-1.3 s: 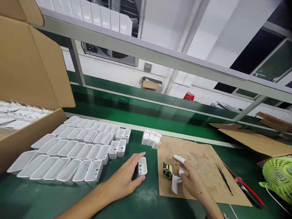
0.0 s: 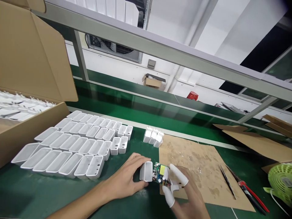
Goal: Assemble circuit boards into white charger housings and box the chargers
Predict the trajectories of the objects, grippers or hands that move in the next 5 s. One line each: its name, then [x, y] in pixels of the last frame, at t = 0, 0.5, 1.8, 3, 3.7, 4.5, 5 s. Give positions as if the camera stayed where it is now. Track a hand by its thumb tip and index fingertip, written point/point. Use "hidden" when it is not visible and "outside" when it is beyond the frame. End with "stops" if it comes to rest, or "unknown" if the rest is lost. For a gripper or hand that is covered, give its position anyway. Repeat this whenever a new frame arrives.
white charger housing: [146, 172] [145, 171] [145, 172] [145, 165] [144, 167] [148, 166] [144, 168]
green circuit board with white plug cap: [161, 173] [154, 174] [151, 186] [144, 158] stops
left hand: [144, 183]/[152, 164] [142, 180]/[151, 160] [143, 182]/[154, 168] [144, 167]/[139, 144] [140, 159]/[137, 161] [148, 176]/[145, 152] [142, 155]/[141, 146]
right hand: [169, 184]/[171, 165] [161, 187]/[159, 169] [159, 176]/[155, 161] [151, 173]/[145, 166] [150, 174]/[145, 166] [152, 166]/[145, 168] [146, 175]/[156, 159]

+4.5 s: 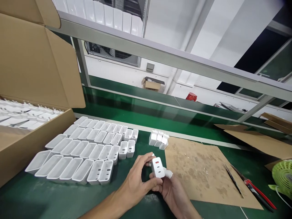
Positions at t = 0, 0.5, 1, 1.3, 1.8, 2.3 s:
white charger housing: [158, 168] [154, 171] [154, 175] stops
left hand: [159, 178]/[154, 154] [152, 158]/[149, 149] [158, 182]/[160, 182] [153, 186]/[158, 184] [156, 180]/[155, 176] [156, 179]/[155, 183]
right hand: [163, 168]/[155, 170] [156, 177]/[163, 162] [150, 188]/[155, 154] stops

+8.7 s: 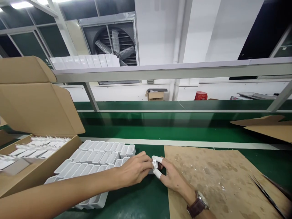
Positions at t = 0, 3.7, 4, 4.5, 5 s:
left hand: [150, 169]/[153, 171] [55, 137]/[61, 136] outside [45, 186]/[51, 177] [91, 168]/[101, 160]
right hand: [156, 170]/[151, 162] [155, 159]/[154, 152] [159, 166]/[154, 159] [160, 174]/[152, 166] [160, 171]/[151, 164]

